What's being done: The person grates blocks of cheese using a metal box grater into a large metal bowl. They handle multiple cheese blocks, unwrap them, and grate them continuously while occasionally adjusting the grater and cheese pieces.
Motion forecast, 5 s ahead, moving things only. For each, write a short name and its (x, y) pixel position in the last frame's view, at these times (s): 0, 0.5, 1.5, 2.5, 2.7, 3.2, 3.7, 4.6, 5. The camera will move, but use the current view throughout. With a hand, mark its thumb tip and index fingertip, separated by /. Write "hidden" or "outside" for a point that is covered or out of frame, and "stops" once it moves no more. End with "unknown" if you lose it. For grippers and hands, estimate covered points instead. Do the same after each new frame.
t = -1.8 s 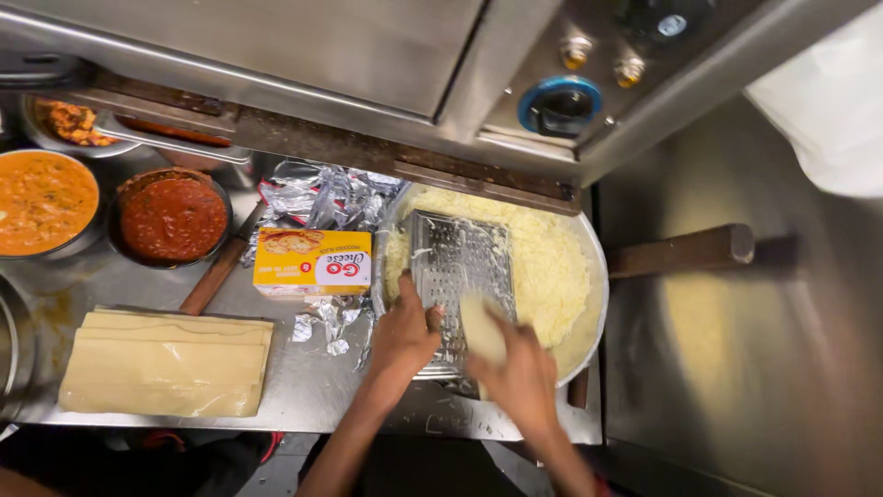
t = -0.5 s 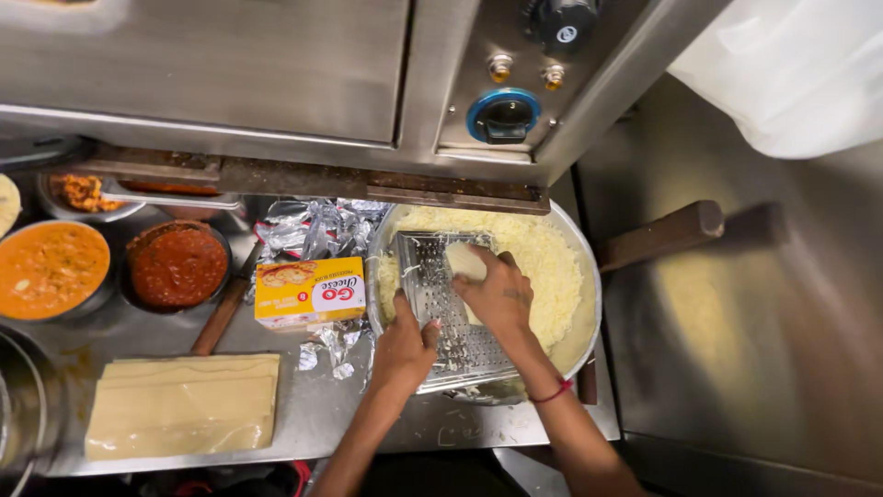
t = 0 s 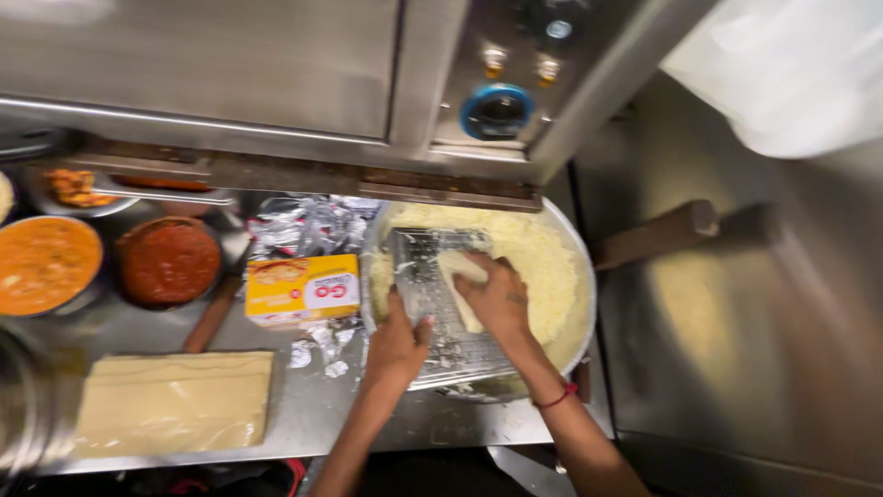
pale cheese block: (464, 287) (466, 285) (492, 358) (483, 339) (474, 269) (483, 280) (480, 269) (485, 321) (472, 355)
right hand: (460, 279)/(472, 251) (468, 272)/(475, 254) (491, 380)/(495, 328) (480, 357)/(489, 315) (474, 286)/(481, 254) (482, 297)/(493, 266) (479, 285)/(488, 253) (482, 334)/(488, 295) (471, 364)/(471, 320)

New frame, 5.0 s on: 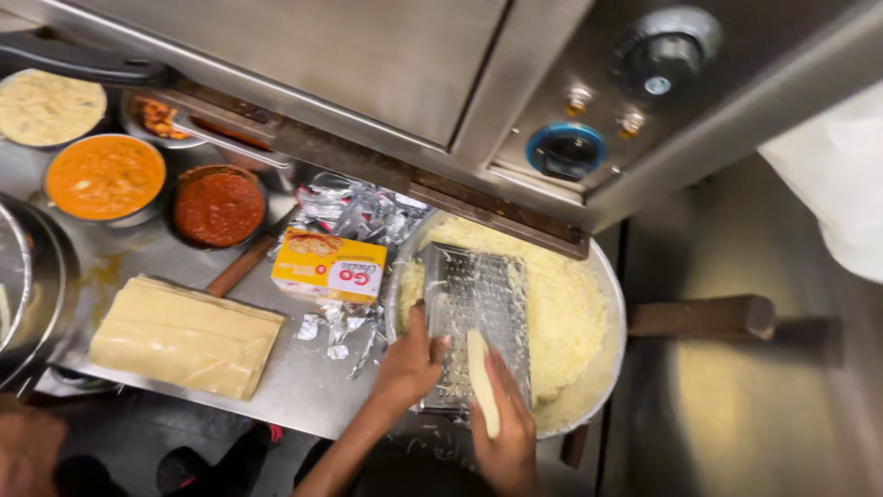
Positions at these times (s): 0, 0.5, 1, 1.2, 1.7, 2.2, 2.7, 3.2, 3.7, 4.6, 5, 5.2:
pale cheese block: (483, 381) (468, 372) (464, 374) (458, 280) (461, 283) (457, 288) (460, 289) (459, 286) (461, 292) (469, 350) (470, 359) (469, 294)
right hand: (480, 390)/(490, 346) (470, 379)/(477, 338) (462, 384)/(468, 337) (459, 292)/(467, 256) (460, 296)/(468, 260) (458, 301)/(465, 265) (459, 302)/(466, 268) (459, 294)/(464, 261) (461, 299)/(467, 266) (465, 359)/(471, 323) (465, 357)/(472, 321) (466, 301)/(472, 273)

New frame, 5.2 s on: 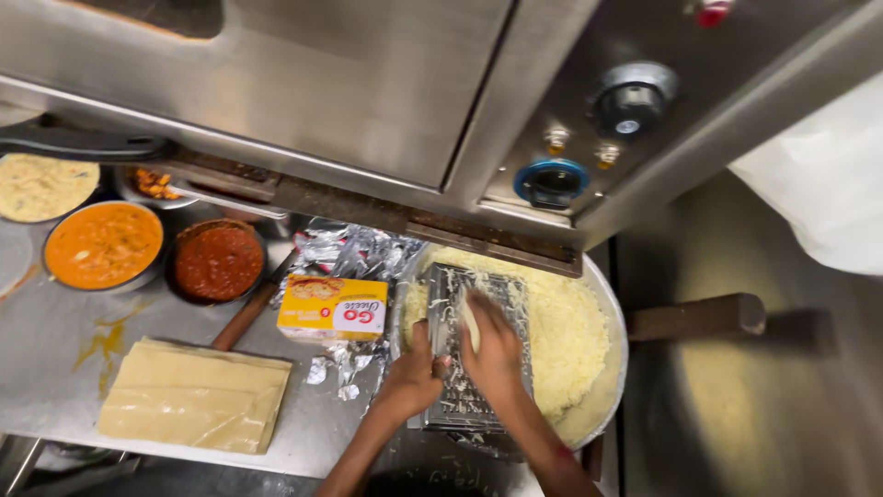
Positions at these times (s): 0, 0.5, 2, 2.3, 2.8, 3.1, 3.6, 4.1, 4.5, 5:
pale cheese block: (469, 319) (464, 319) (478, 354) (483, 368) (490, 338) (486, 304) (487, 306) (497, 333) (507, 394) (501, 394)
right hand: (467, 325)/(471, 298) (460, 323)/(462, 295) (473, 351)/(475, 326) (474, 362)/(476, 333) (482, 335)/(487, 307) (482, 303)/(484, 281) (481, 304)/(484, 284) (490, 326)/(494, 304) (493, 372)/(497, 345) (491, 377)/(493, 352)

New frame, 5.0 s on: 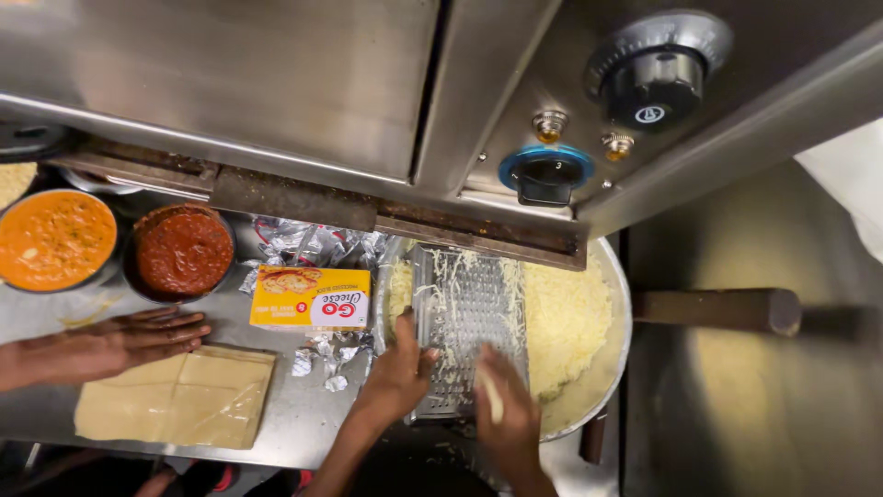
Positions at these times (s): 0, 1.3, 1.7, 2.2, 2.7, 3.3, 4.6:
pale cheese block: (493, 395) (477, 262) (482, 297) (483, 315) (491, 333) (479, 281) (486, 393)
right hand: (482, 376)/(483, 350) (467, 268)/(474, 264) (474, 294)/(474, 266) (484, 297)/(479, 267) (491, 314)/(483, 286) (476, 265)/(474, 248) (478, 372)/(469, 341)

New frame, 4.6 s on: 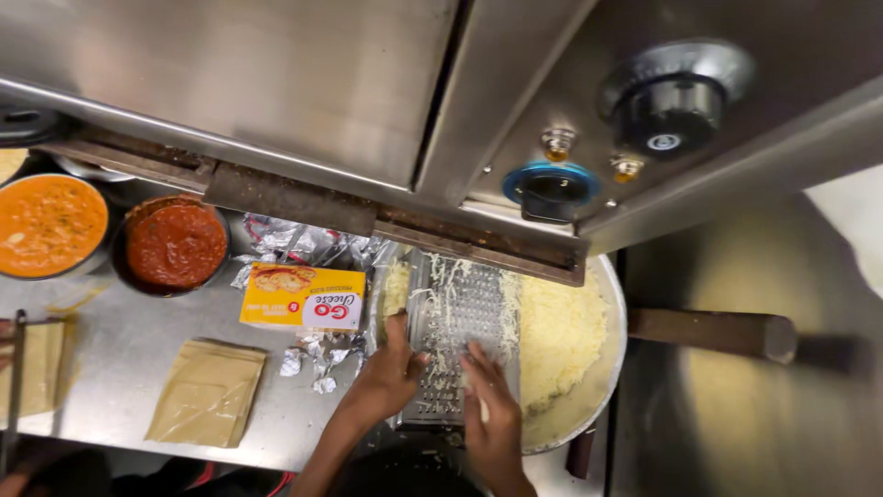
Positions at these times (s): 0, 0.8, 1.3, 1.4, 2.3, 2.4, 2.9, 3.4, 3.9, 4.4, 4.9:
metal box grater: (461, 341) (459, 342) (454, 343) (457, 342) (455, 343) (457, 345) (458, 343) (458, 345) (480, 345) (542, 368) (532, 363)
pale cheese block: (481, 402) (486, 279) (480, 282) (484, 292) (484, 297) hidden hidden hidden (567, 365) (581, 400) (566, 395)
left hand: (423, 359)/(404, 327) (425, 355)/(402, 320) (423, 357)/(399, 321) (423, 356)/(399, 320) (423, 357)/(403, 323) (425, 355)/(404, 320) (428, 350)/(406, 317) (423, 355)/(400, 320) (471, 362)/(445, 318) (522, 381)/(520, 329) (496, 355)/(494, 290)
right hand: (474, 380)/(467, 349) (477, 269)/(474, 265) (475, 272)/(475, 258) (477, 289)/(472, 271) (478, 288)/(474, 270) (480, 255)/(485, 239) (484, 260)/(485, 244) (477, 267)/(478, 252) (542, 346)/(539, 331) (543, 397)/(562, 357) (531, 392)/(550, 355)

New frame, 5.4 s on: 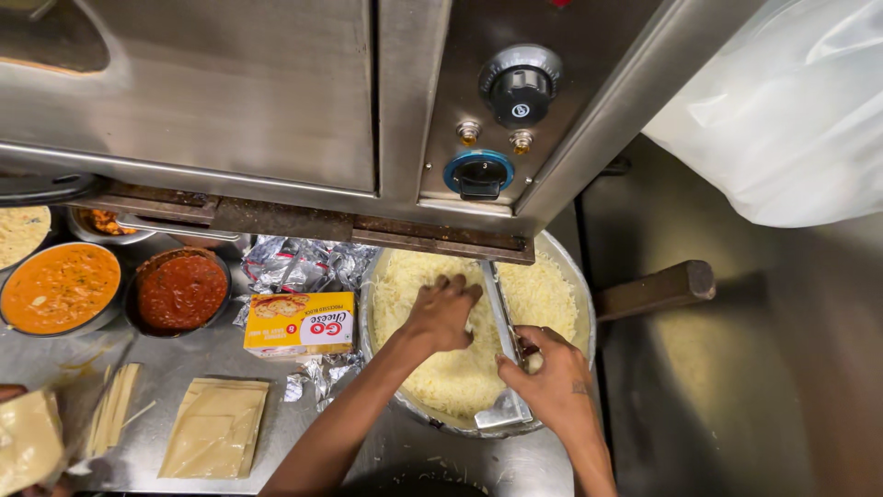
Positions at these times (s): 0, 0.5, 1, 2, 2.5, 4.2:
pale cheese block: (533, 360) (529, 361) (522, 361) (512, 365) (513, 361) hidden
left hand: (467, 340)/(474, 296) (462, 262)/(456, 240) (470, 251)/(456, 230) (472, 321)/(472, 295) (478, 408)/(497, 361) (452, 304)/(452, 289)
right hand: (502, 359)/(516, 330) (496, 362)/(512, 331) (491, 356)/(514, 331) (481, 353)/(510, 332) (480, 353)/(504, 332) (453, 303)/(462, 290)

